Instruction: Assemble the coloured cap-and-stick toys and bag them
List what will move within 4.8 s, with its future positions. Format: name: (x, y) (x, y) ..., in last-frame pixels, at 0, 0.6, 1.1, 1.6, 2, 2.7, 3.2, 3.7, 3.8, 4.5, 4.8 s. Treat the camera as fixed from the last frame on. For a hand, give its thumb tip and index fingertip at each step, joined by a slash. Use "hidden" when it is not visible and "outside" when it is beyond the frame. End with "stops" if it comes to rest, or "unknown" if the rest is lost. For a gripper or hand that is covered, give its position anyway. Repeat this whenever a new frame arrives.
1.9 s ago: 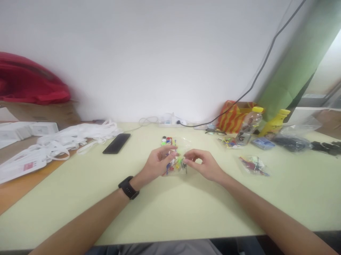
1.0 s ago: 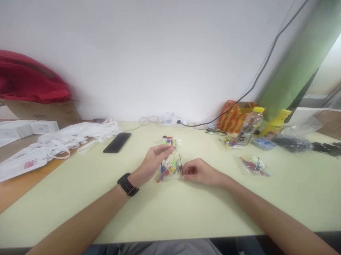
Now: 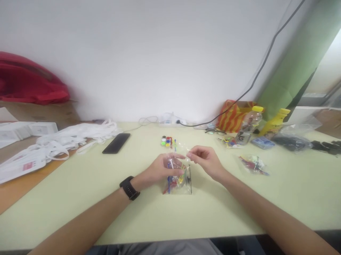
clear plastic bag of coloured toys: (178, 178) (179, 175) (178, 172) (179, 171) (181, 171) (181, 169) (182, 180) stops
left hand: (184, 172)/(185, 159) (180, 159)/(182, 157) (176, 154)/(179, 155) (177, 154)/(179, 158) (178, 154)/(179, 157) (174, 149)/(175, 152) (175, 158)/(174, 155) (176, 159)/(176, 159) (176, 159)/(177, 160) (178, 158)/(178, 158) (179, 161)/(179, 157)
right hand: (187, 155)/(190, 158) (185, 163)/(187, 161) (186, 158)/(189, 161) (187, 156)/(188, 155) (188, 155)/(190, 154) (190, 151)/(190, 158) (189, 158)/(191, 158) (190, 158)/(187, 158) (191, 159)/(187, 160) (193, 159)/(187, 160) (186, 159)/(185, 164)

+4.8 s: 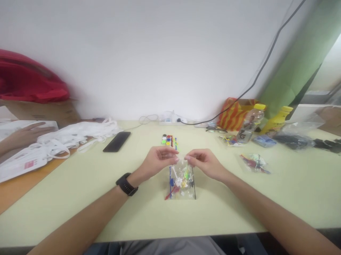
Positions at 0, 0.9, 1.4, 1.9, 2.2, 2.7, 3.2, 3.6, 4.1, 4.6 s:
clear plastic bag of coloured toys: (182, 181) (181, 183) (182, 183) (182, 179) (181, 179) (182, 180) (181, 175) stops
left hand: (179, 159)/(179, 155) (180, 157)/(180, 155) (181, 160)/(180, 160) (176, 157)/(178, 156) (177, 157)/(178, 156) (179, 160)/(180, 153) (176, 157)/(175, 154) (175, 154)/(175, 151) (174, 154)/(173, 154) (177, 157)/(176, 151)
right hand: (187, 157)/(186, 162) (187, 159)/(187, 165) (186, 159)/(185, 160) (189, 157)/(186, 156) (192, 157)/(187, 158) (185, 158)/(184, 161) (188, 155)/(187, 154) (191, 151)/(190, 152) (192, 154)/(189, 153) (189, 156)/(184, 153)

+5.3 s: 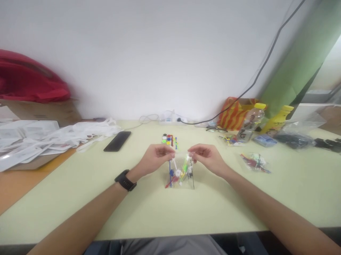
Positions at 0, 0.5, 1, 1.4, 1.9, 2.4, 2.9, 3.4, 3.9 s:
clear plastic bag of coloured toys: (181, 171) (180, 171) (179, 179) (178, 184) (179, 188) (177, 188) (182, 190) (189, 178) (202, 146)
left hand: (176, 155)/(176, 155) (176, 156)/(175, 156) (181, 160)/(182, 163) (183, 167)/(184, 166) (183, 170)/(177, 175) (180, 167)/(172, 172) (181, 169)/(175, 175) (178, 160)/(171, 166) (177, 160)/(173, 171)
right hand: (189, 154)/(189, 153) (192, 156)/(190, 157) (186, 162)/(188, 166) (185, 165)/(185, 168) (186, 170)/(192, 174) (185, 167)/(193, 172) (186, 172)/(192, 175) (193, 161)/(199, 166) (204, 152)/(204, 158)

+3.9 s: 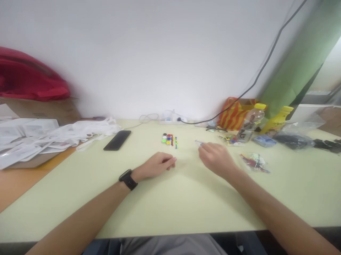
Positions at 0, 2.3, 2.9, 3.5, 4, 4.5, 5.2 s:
clear plastic bag of coloured toys: (201, 146) (227, 148) stops
black cap: (165, 134) (166, 136) hidden hidden (172, 165) (172, 166) (171, 167)
green cap: (164, 141) (163, 146) (168, 160) (177, 179) (174, 181) stops
white cap: (164, 137) hidden hidden hidden (170, 171) stops
red cap: (168, 135) hidden hidden hidden (180, 171) stops
blue cap: (168, 139) hidden hidden hidden (182, 177) stops
yellow cap: (168, 142) (168, 147) (175, 162) (187, 186) stops
blue stick: (176, 142) hidden hidden hidden (193, 180) hidden hidden
right hand: (203, 151)/(204, 157) (162, 151)/(161, 139) (159, 144)/(157, 135) (178, 194)/(169, 180) (185, 181)/(178, 170) (194, 165)/(187, 167) (188, 170)/(185, 174)

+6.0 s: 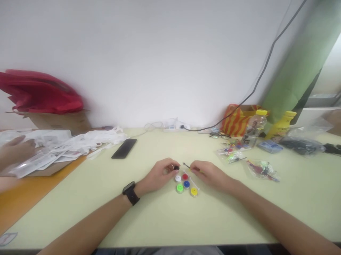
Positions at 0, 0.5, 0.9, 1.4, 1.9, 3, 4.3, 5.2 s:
black cap: (176, 168) (180, 166) (184, 168) (183, 168) (179, 166) (182, 167) (178, 160) (171, 153)
black stick: (189, 167) (189, 166) (189, 166) (183, 167) (179, 168) (179, 169) (178, 159) (171, 151)
blue stick: hidden hidden (215, 173) (215, 174) hidden (203, 169) hidden hidden
left hand: (179, 171)/(181, 167) (182, 170)/(184, 164) (185, 173)/(187, 165) (186, 174)/(187, 167) (183, 170)/(184, 166) (179, 163)/(184, 166) (176, 160)/(177, 158) (169, 153)/(170, 153)
right hand: (194, 171)/(192, 174) (192, 167)/(189, 169) (192, 167)/(185, 167) (191, 171)/(186, 173) (191, 170)/(184, 168) (191, 167)/(188, 168) (194, 161)/(202, 177) (193, 161)/(200, 177)

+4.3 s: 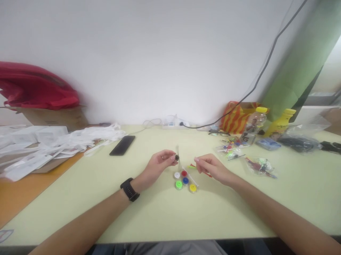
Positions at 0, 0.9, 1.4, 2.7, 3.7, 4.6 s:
black cap: (177, 157) (170, 150) (169, 150) (168, 154) stops
green cap: (179, 185) (179, 185) (179, 185) (179, 185) (180, 173) (176, 175)
black stick: (177, 157) (170, 148) (170, 148) (168, 153) stops
green stick: hidden hidden hidden (193, 164) (182, 169) (182, 169)
blue stick: hidden hidden hidden hidden (214, 170) (214, 160)
yellow stick: (196, 167) (196, 167) (196, 167) (198, 167) hidden (205, 160)
red stick: (208, 174) (206, 174) (206, 173) (205, 165) hidden (207, 160)
left hand: (175, 158)/(176, 156) (168, 150)/(169, 150) (167, 152)/(168, 150) (164, 158)/(173, 154) (181, 178)/(182, 175) (182, 181)/(178, 177)
right hand: (194, 159)/(202, 175) (193, 159)/(199, 174) (194, 158)/(199, 173) (204, 167)/(205, 170) (190, 169)/(183, 171) (188, 169)/(184, 168)

